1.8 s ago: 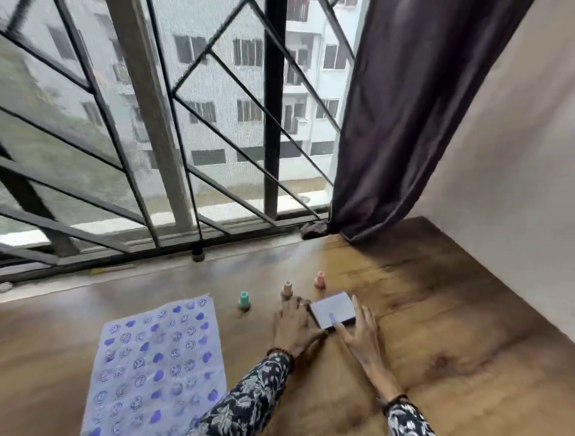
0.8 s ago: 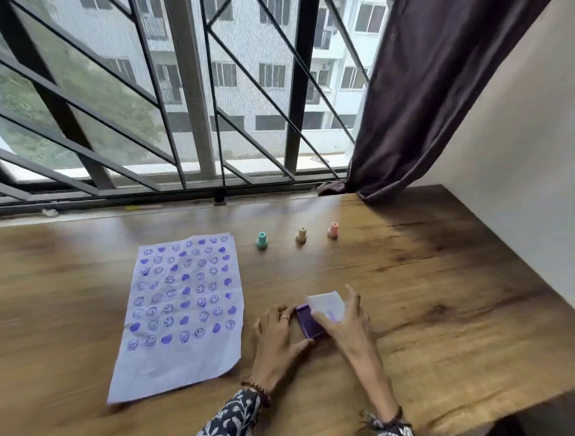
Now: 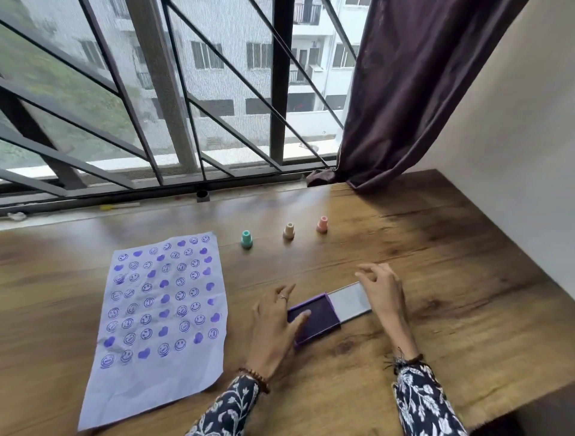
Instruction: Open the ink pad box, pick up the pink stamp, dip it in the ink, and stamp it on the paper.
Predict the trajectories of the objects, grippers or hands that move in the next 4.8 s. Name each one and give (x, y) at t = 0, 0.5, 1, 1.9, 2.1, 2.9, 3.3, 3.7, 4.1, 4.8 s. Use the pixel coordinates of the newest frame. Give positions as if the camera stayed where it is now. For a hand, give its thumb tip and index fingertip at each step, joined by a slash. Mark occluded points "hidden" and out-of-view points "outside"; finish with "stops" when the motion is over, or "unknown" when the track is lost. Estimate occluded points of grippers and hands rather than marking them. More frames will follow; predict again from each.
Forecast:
pink stamp: (323, 224) (323, 223) (326, 261) (302, 321) (301, 320) (295, 311) (119, 374) (87, 388) (103, 375) (224, 325)
pink and yellow stamp cap: hidden hidden (318, 262) (266, 307) (267, 309) (267, 309) (267, 309) (267, 309) (267, 309) (269, 304)
left hand: (310, 308)/(296, 278) (318, 236)/(314, 232) (322, 266)/(321, 256) (303, 345)/(284, 299) (301, 342)/(287, 303) (239, 340)/(239, 311) (90, 390)/(92, 332) (95, 393)/(103, 343) (96, 392)/(105, 342) (144, 340)/(148, 307)
right hand: (358, 274)/(358, 267) (320, 226)/(316, 217) (324, 258)/(319, 258) (300, 324)/(297, 322) (299, 327)/(297, 323) (285, 315)/(293, 315) (109, 372)/(109, 374) (76, 394)/(76, 395) (96, 369)/(105, 360) (214, 324)/(213, 323)

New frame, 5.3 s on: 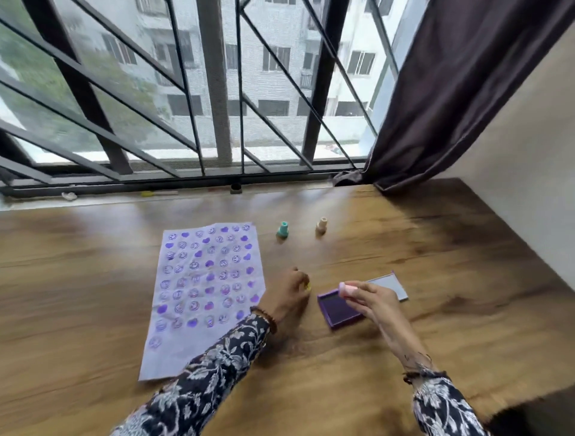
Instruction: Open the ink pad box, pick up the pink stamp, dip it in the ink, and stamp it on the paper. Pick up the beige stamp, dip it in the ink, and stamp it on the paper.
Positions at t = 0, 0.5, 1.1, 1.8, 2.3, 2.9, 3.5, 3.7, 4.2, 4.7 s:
pink stamp: (347, 289) (333, 272) (335, 260) (362, 218) stops
beige stamp: (321, 226) (321, 226) (321, 226) (324, 225) (338, 240) (348, 280) (345, 307) (341, 308) (336, 306) (164, 340)
pink and yellow stamp cap: (306, 287) (322, 274) (328, 261) hidden hidden hidden hidden hidden hidden hidden
beige stamp cap: hidden hidden hidden hidden hidden (333, 283) (317, 293) (317, 293) (280, 292) (133, 321)
left hand: (307, 288)/(306, 284) (322, 271)/(328, 269) (335, 263)/(335, 256) (329, 226)/(320, 220) (340, 246)/(339, 236) (337, 295)/(338, 277) (321, 297)/(320, 296) (322, 298)/(320, 295) (287, 298)/(283, 293) (141, 323)/(147, 319)
right hand: (344, 288)/(341, 284) (337, 276)/(337, 263) (336, 258)/(338, 257) (359, 217)/(367, 201) (332, 244)/(334, 229) (355, 274)/(345, 281) (342, 307)/(342, 305) (338, 309)/(340, 308) (339, 309)/(342, 307) (165, 335)/(170, 334)

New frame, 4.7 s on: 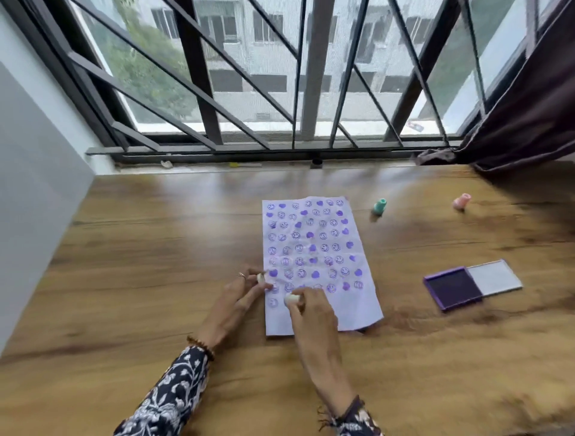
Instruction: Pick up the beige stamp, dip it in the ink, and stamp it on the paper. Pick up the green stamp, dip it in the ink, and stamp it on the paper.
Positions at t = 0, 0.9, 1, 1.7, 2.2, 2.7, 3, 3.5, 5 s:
beige stamp: (292, 299) (317, 282) (323, 283) (385, 274) (429, 226) (424, 200) stops
green stamp: (379, 207) (379, 207) (379, 207) (379, 207) (379, 207) (379, 207) (379, 207) (387, 205) (451, 290)
beige stamp cap: (261, 280) (261, 279) (271, 280) (374, 273) hidden hidden hidden hidden hidden
left hand: (270, 282)/(271, 279) (266, 284)/(266, 274) (275, 289)/(276, 275) (377, 282)/(381, 271) (437, 230)/(433, 226) (431, 193)/(419, 196) (413, 209)/(413, 211) (388, 206)/(387, 200) (433, 305)/(435, 287)
right hand: (293, 295)/(293, 294) (309, 283)/(309, 279) (318, 286)/(316, 276) (391, 282)/(391, 265) (432, 222)/(433, 211) (428, 197)/(431, 181) (429, 197)/(432, 185) (393, 201)/(388, 195) (464, 283)/(454, 278)

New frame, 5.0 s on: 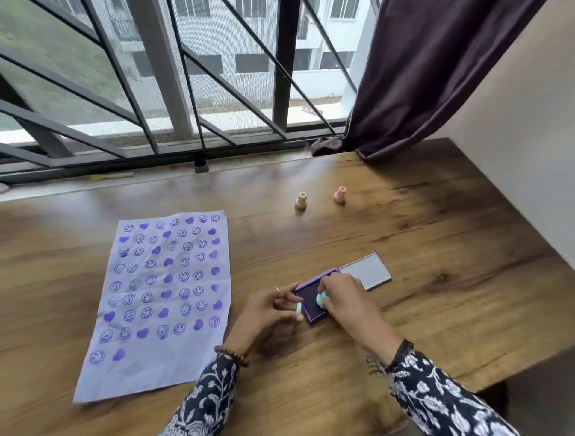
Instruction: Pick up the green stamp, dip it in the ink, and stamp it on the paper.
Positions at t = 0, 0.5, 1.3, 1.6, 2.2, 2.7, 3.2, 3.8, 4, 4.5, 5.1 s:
green stamp: (323, 298) (242, 300) (150, 353) (149, 351) (149, 328) (189, 315) (273, 286) (322, 290) (315, 293) (159, 332) (181, 331)
green stamp cap: (298, 308) (156, 301) (102, 340) (107, 339) (102, 334) (178, 317) (242, 299) (279, 292) (229, 291) (111, 338) (112, 337)
left hand: (300, 321)/(302, 301) (163, 313)/(158, 302) (110, 343)/(103, 341) (113, 342)/(108, 338) (107, 338)/(111, 328) (176, 314)/(179, 320) (248, 306)/(242, 303) (285, 298)/(279, 289) (236, 295)/(229, 292) (117, 335)/(107, 334) (115, 329)/(107, 329)
right hand: (328, 293)/(322, 288) (231, 305)/(232, 306) (140, 376)/(136, 365) (152, 346)/(147, 338) (146, 337)/(137, 327) (188, 328)/(178, 314) (277, 291)/(273, 279) (327, 289)/(328, 288) (315, 292)/(318, 286) (152, 333)/(153, 325) (171, 337)/(178, 325)

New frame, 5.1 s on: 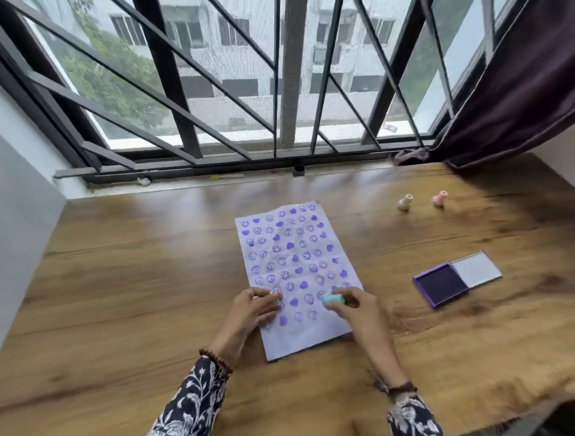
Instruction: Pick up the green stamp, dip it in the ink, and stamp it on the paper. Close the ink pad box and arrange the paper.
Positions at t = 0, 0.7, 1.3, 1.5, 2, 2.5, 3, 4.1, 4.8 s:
white ink pad lid: (476, 269) (476, 269) (476, 269) (476, 269) (476, 269) (476, 269) (474, 270) (439, 279) (440, 289)
green stamp: (332, 299) (386, 283) (416, 260) (408, 236) (368, 209) (362, 210) stops
green stamp cap: (277, 299) (365, 283) (411, 261) (406, 239) hidden hidden hidden hidden hidden
left hand: (278, 293)/(273, 293) (365, 283)/(369, 282) (418, 276)/(410, 262) (407, 245)/(402, 235) (367, 210)/(366, 207) (384, 238)/(370, 225) (438, 304)/(411, 264) (435, 306)/(412, 271) (428, 304)/(411, 271)
right hand: (326, 303)/(329, 294) (390, 291)/(394, 276) (424, 261)/(433, 249) (422, 241)/(419, 229) (379, 209)/(372, 201) (409, 224)/(403, 214) (489, 276)/(494, 264) (428, 289)/(440, 259) (425, 296)/(446, 273)

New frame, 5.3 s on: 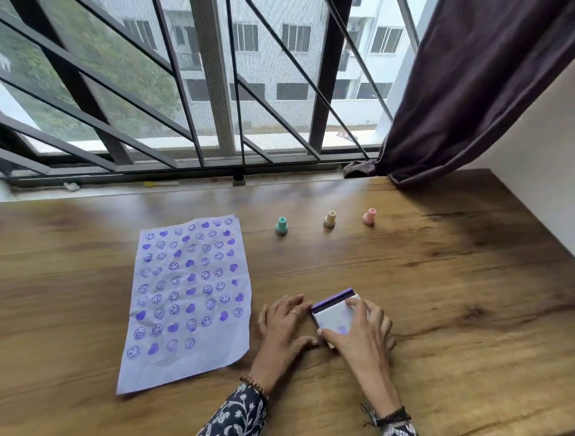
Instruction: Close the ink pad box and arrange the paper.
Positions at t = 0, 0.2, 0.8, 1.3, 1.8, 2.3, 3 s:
purple ink pad tray: (337, 315) (337, 316) (354, 298) (391, 244) stops
white ink pad lid: (339, 317) (336, 312) (354, 294) (391, 240) stops
paper sheet with purple prints: (189, 298) (189, 298) (189, 298) (189, 298) (189, 298) (195, 293) (211, 285)
left hand: (321, 335)/(313, 297) (321, 335)/(312, 296) (344, 316)/(329, 285) (380, 253)/(366, 236) (333, 280)/(347, 268) (173, 364)/(166, 321) (184, 358)/(179, 310)
right hand: (319, 329)/(348, 299) (315, 323)/(344, 293) (376, 311)/(374, 293) (414, 256)/(412, 243) (333, 281)/(336, 262) (231, 339)/(237, 306) (242, 338)/(250, 306)

